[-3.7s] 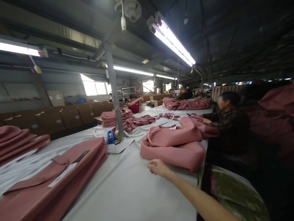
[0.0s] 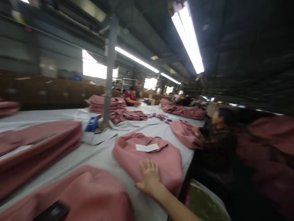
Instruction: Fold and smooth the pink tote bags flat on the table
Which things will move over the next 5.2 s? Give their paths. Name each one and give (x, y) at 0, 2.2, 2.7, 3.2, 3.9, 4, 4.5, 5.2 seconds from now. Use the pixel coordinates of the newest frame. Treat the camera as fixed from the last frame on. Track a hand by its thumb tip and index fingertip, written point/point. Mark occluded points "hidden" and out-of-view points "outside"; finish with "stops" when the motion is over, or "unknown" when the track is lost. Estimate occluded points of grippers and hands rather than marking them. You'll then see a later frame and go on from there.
pink tote bag: hidden (104, 179) (93, 206) outside outside outside outside outside
pink tote bag: (149, 160) (159, 152) stops

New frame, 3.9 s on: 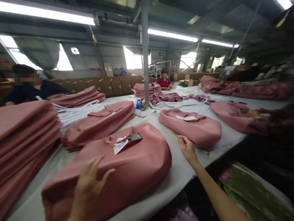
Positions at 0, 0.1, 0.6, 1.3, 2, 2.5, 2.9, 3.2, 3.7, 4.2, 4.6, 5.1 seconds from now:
pink tote bag: (113, 169) (111, 168) (117, 171) (124, 170) (126, 172) (130, 166) (132, 170) (130, 165) (128, 165) (125, 161) (121, 165) (120, 163)
left hand: (111, 173)/(103, 157) (141, 167)/(133, 147) (148, 178)/(144, 160) (150, 161)/(146, 156) (136, 176)/(135, 165) (97, 168)/(101, 168) (94, 189)/(89, 181) (82, 189)/(76, 193) (124, 178)/(130, 153) (128, 194)/(139, 178) (140, 184)/(144, 168) (146, 179)/(157, 158)
right hand: (177, 139)/(175, 139) (178, 146)/(175, 147) (164, 170)/(167, 159) (174, 161)/(176, 148) (171, 157)/(168, 154) (170, 147)/(168, 146) (169, 153)/(166, 151) (169, 149)/(164, 147) (156, 187)/(142, 189) (139, 187)/(139, 179) (159, 173)/(150, 170) (169, 150)/(170, 153)

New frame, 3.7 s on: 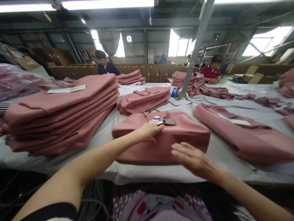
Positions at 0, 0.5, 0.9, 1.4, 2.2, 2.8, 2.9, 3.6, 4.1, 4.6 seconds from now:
pink tote bag: (161, 135) (157, 132) (155, 133) (153, 132) (152, 134) (165, 132) (165, 134) (159, 136) (157, 131) (154, 133)
left hand: (156, 142)/(164, 127) (156, 155)/(166, 149) (167, 153)/(173, 144) (171, 154)/(185, 143) (179, 160)/(182, 149) (181, 158)/(184, 149) (180, 158)/(180, 149) unknown
right hand: (184, 159)/(173, 153) (164, 155)/(165, 150) (183, 155)/(176, 149) (200, 142)/(200, 146) (196, 151)/(191, 144) (178, 142)/(173, 135) (178, 142)/(174, 134) (127, 151)/(123, 134) (130, 139)/(127, 135) (132, 156)/(124, 152)

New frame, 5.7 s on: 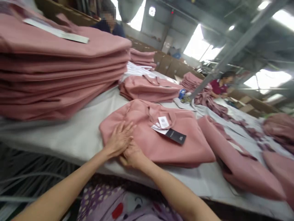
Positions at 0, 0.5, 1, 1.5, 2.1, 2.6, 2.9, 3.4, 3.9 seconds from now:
pink tote bag: (156, 135) (151, 133) (153, 133) (157, 133) (154, 136) (154, 134) (156, 135) (158, 141) (159, 141)
left hand: (134, 137)/(137, 127) (134, 140)/(139, 132) (133, 134)/(137, 127) (130, 129)/(123, 120) (128, 155)/(132, 141) (132, 151)/(134, 145) (134, 146)/(137, 138) (130, 150)/(136, 141) (139, 156)/(150, 152)
right hand: (119, 158)/(117, 147) (210, 115)/(208, 106) (193, 147)/(195, 142) (195, 148)/(207, 148) (203, 155)/(214, 153) (194, 154)/(200, 147) (193, 152)/(203, 147) (197, 159)/(213, 158) (184, 169)/(185, 154)

